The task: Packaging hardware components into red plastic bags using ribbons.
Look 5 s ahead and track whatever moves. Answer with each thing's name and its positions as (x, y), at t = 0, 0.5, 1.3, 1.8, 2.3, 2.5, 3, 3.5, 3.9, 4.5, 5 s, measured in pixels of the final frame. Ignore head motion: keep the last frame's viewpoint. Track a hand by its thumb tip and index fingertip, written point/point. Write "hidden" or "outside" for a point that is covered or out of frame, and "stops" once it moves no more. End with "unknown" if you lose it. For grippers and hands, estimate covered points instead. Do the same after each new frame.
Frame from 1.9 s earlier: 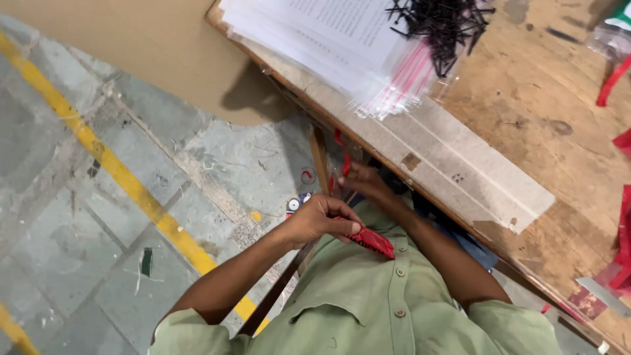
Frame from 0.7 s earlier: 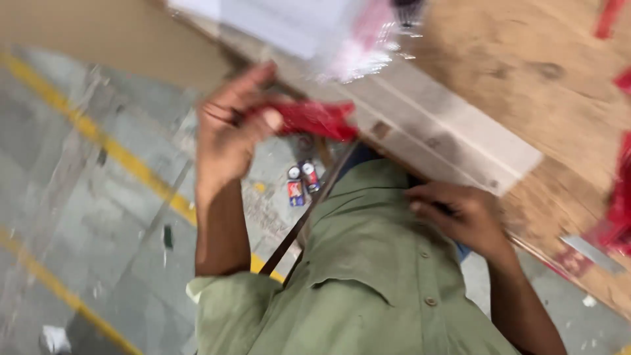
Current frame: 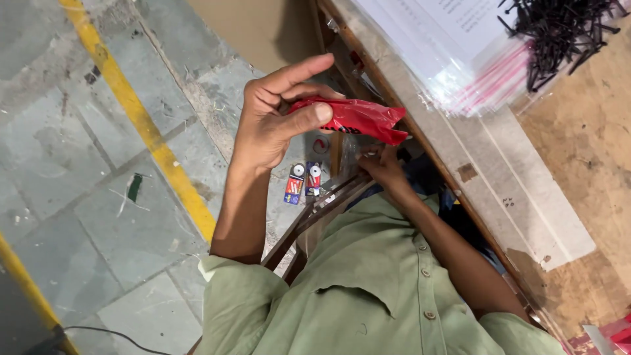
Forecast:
rolled red plastic hardware bag: (350, 117) (337, 123) (345, 122) (468, 221) (496, 237) (511, 240) (568, 222) (562, 199) (551, 248) (518, 198) (546, 200)
red ribbon: hidden hidden (402, 130) (495, 195) (525, 218) (535, 217) (460, 150) (450, 139) (442, 147) (470, 148) (447, 148)
left hand: (326, 112)/(324, 59) (315, 116)/(318, 74) (324, 115)/(333, 78) (462, 200)/(493, 171) (498, 221)/(502, 216) (513, 226)/(525, 210) (551, 201)/(551, 197) (555, 179)/(558, 176) (548, 227)/(554, 222) (522, 203)/(536, 193) (542, 215)/(551, 199)
right hand: (359, 157)/(370, 141) (350, 154)/(348, 143) (348, 197)/(338, 181) (548, 221)/(559, 205) (612, 242)/(612, 232) (607, 234)/(614, 226) (618, 247)/outside (599, 236)/(590, 233) (549, 222)/(544, 224) (540, 210)/(545, 205) (573, 205)/(560, 204)

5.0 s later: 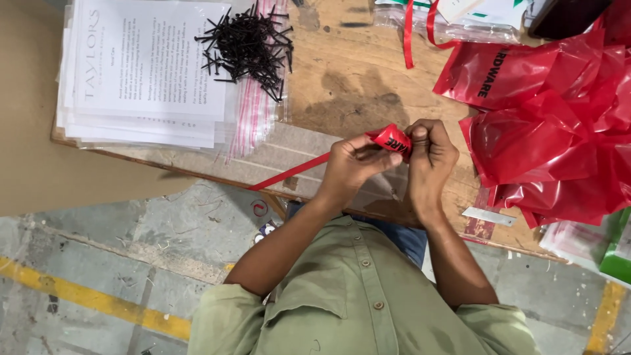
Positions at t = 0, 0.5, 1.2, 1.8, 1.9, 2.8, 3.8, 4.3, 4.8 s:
rolled red plastic hardware bag: (393, 141) (378, 140) (377, 160) (377, 176) (370, 175) (378, 147) (372, 153) (380, 151) (383, 152)
red ribbon: (301, 168) (291, 168) (286, 174) (288, 163) (287, 158) (314, 169) (305, 211) (312, 205) (302, 200)
left hand: (394, 158)/(395, 139) (380, 148)/(367, 153) (372, 163)/(367, 167) (362, 165)/(368, 162) (367, 163)/(365, 157) (368, 178)/(378, 154) (366, 171)/(374, 155) (369, 170)/(381, 154) (374, 169)/(382, 154)
right hand: (416, 127)/(409, 134) (403, 140)/(400, 139) (390, 152)/(383, 146) (390, 171)/(363, 166) (389, 174)/(366, 160) (389, 180)/(384, 155) (392, 164)/(385, 152) (399, 150)/(393, 145) (400, 139)/(400, 141)

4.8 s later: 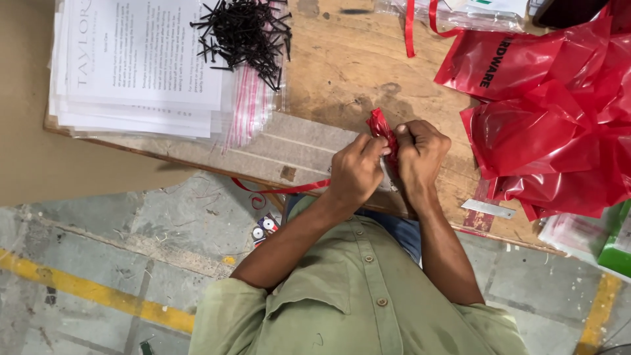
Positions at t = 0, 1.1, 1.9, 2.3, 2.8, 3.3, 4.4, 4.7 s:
rolled red plastic hardware bag: (385, 140) (384, 132) (385, 154) (391, 137) (386, 135) (379, 129) (379, 135) (378, 136)
red ribbon: (301, 187) (289, 188) (289, 196) (282, 197) stops
left hand: (375, 157)/(384, 142) (380, 128)/(388, 135) (380, 151)/(384, 138) (388, 148)/(392, 133) (383, 144)/(383, 135) stops
right hand: (402, 127)/(402, 129) (401, 147)/(388, 130) (394, 129)/(385, 125) (392, 146)/(402, 119) (392, 155)/(394, 137) (387, 149)/(391, 134) (395, 135)/(395, 131) (387, 146)/(390, 122)

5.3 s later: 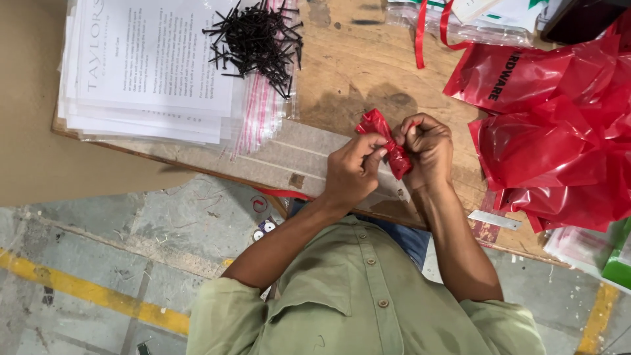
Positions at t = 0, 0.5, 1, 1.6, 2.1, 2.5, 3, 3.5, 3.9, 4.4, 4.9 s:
rolled red plastic hardware bag: (386, 144) (385, 144) (387, 142) (395, 155) (386, 139) (391, 135) (376, 144) (381, 144) stops
red ribbon: (286, 193) (291, 196) (291, 194) (271, 196) (332, 182) (271, 199) (261, 202) (264, 201) (272, 197) (273, 191) (270, 192)
left hand: (384, 149)/(382, 141) (382, 151)/(379, 141) (369, 160)/(374, 141) (372, 162)/(380, 147) (373, 142)/(380, 147) (375, 145)/(382, 140) (373, 150)/(375, 140) (371, 147)/(373, 135) (376, 145)/(379, 135) stops
right hand: (402, 125)/(404, 131) (403, 131)/(403, 130) (399, 134)/(399, 139) (412, 133)/(415, 141) (406, 144)/(403, 144) (384, 151)/(384, 145) (385, 146)/(384, 135) (381, 133)/(378, 129) (380, 132)/(374, 137) (388, 152)/(392, 132) (389, 156)/(390, 140)

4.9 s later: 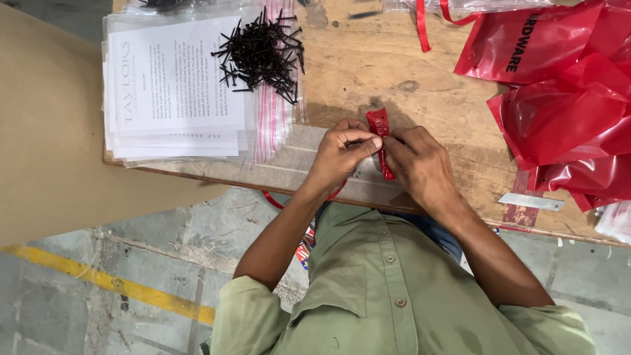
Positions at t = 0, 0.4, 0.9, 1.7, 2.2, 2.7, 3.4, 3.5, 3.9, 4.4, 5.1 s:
rolled red plastic hardware bag: (381, 144) (376, 146) (368, 143) outside (369, 55) stops
red ribbon: (276, 203) (273, 206) (275, 205) (337, 117) (365, 119) (356, 122) (364, 129) (361, 136) (370, 141) (350, 132) (327, 143)
metal cutter blade: (531, 202) (531, 202) (531, 202) hidden hidden (517, 207) hidden hidden hidden (373, 204) (379, 181)
left hand: (379, 144)/(380, 140) (377, 147)/(377, 140) (368, 144)/(367, 140) (316, 192)/(316, 179) (364, 191)/(368, 182) (347, 199)/(343, 186) (368, 213)/(352, 173) (358, 222)/(333, 179) (350, 221)/(321, 170) (369, 227)/(381, 189) (371, 189)/(367, 184)
right hand: (389, 155)/(386, 139) (385, 148)/(388, 136) (388, 146)/(392, 136) (369, 22)/outside (520, 191)/(525, 161) (531, 227)/(540, 206) (388, 192)/(389, 181) (376, 197)/(375, 186) (373, 212)/(366, 205) (391, 212)/(384, 211) (386, 184)/(387, 183)

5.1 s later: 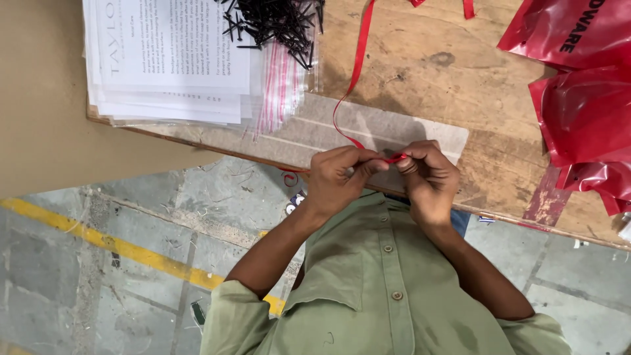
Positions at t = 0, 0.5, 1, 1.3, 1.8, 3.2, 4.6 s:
rolled red plastic hardware bag: (417, 2) (417, 2) (417, 2) (417, 2) (417, 2) outside hidden
red ribbon: (338, 108) (338, 106) (346, 101) (352, 99) (352, 94) (505, 1) (404, 34)
metal cutter blade: (392, 155) (396, 151) (421, 134) (438, 123) (468, 104) (447, 112) (418, 129)
left hand: (384, 164)/(380, 158) (391, 165)/(374, 162) (390, 165)/(380, 162) (398, 173)/(394, 167) (366, 179)/(368, 148) (270, 161)/(263, 149) (291, 215)/(287, 211)
right hand: (400, 158)/(401, 157) (402, 159)/(402, 161) (427, 166)/(425, 160) (425, 163)/(417, 156) (503, 119)/(498, 117) outside (436, 142)/(441, 132)

